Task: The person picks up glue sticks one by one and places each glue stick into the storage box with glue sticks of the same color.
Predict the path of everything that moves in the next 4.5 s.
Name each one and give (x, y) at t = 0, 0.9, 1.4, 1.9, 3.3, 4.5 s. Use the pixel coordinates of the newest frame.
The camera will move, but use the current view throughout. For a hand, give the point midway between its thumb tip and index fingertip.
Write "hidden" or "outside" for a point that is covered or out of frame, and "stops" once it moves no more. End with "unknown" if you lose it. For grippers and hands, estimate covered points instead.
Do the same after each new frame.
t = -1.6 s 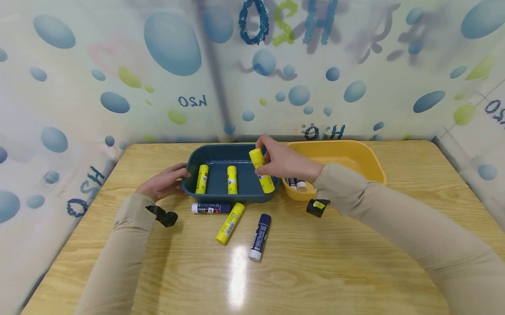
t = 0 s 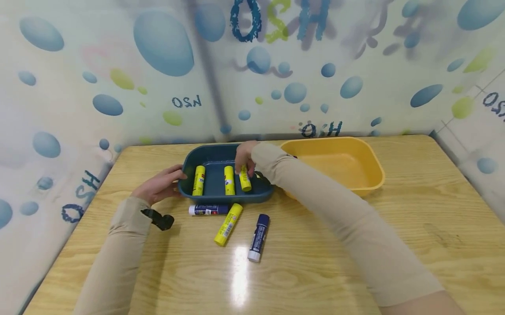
left hand: (183, 172) (183, 171) (182, 170) (178, 171) (188, 212) (202, 219)
right hand: (234, 170) (231, 155) (252, 161) (277, 164) (367, 153) (367, 158)

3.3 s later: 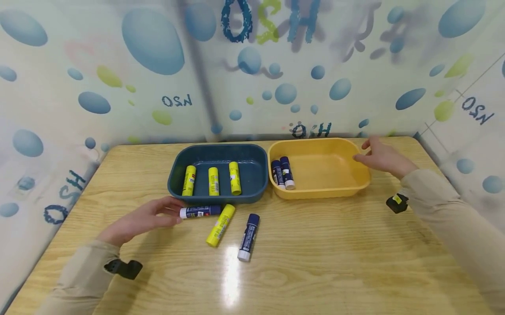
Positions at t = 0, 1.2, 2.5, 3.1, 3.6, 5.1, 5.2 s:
dark blue glue stick: (200, 212) (208, 213) (217, 214) (224, 217) (240, 202) (297, 166) (300, 167)
left hand: (179, 212) (193, 219) (208, 218) (215, 219) (234, 205) (299, 150) (301, 152)

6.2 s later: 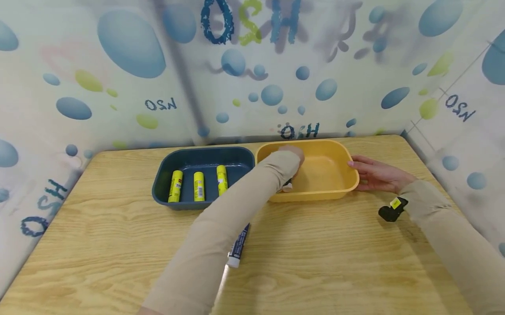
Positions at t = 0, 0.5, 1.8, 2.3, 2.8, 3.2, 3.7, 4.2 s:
dark blue glue stick: (288, 183) (275, 176) stops
dark blue glue stick: (239, 244) (239, 244) (239, 244) (239, 244) (239, 244) (239, 244) (232, 254) (254, 252)
left hand: (288, 174) (290, 166) (280, 185) (274, 202) (253, 245) (242, 247) (241, 247) (256, 247)

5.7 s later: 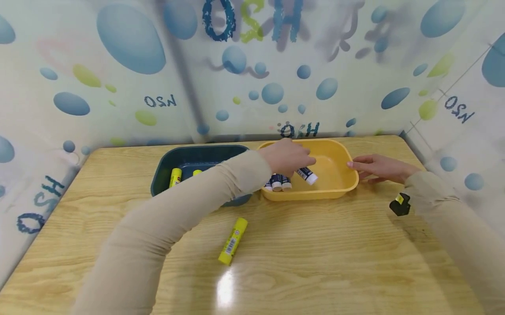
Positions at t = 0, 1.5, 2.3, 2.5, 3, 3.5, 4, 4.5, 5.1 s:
dark blue glue stick: (304, 172) (299, 186) (294, 178) stops
left hand: (296, 169) (298, 182) (291, 173) (286, 169) (269, 162) (254, 182) (246, 214) (229, 233) (226, 249)

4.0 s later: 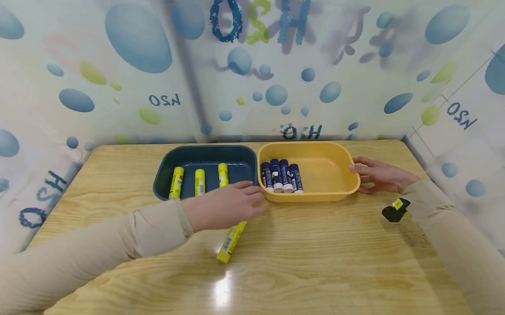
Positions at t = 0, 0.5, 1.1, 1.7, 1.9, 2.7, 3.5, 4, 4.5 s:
yellow glue stick: (231, 241) (231, 241) (231, 243) (243, 244) (248, 243) (241, 200) (234, 172) (232, 181) hidden
left hand: (249, 214) (231, 233) (228, 248) (239, 246) (243, 247) (236, 206) (229, 179) (229, 180) unknown

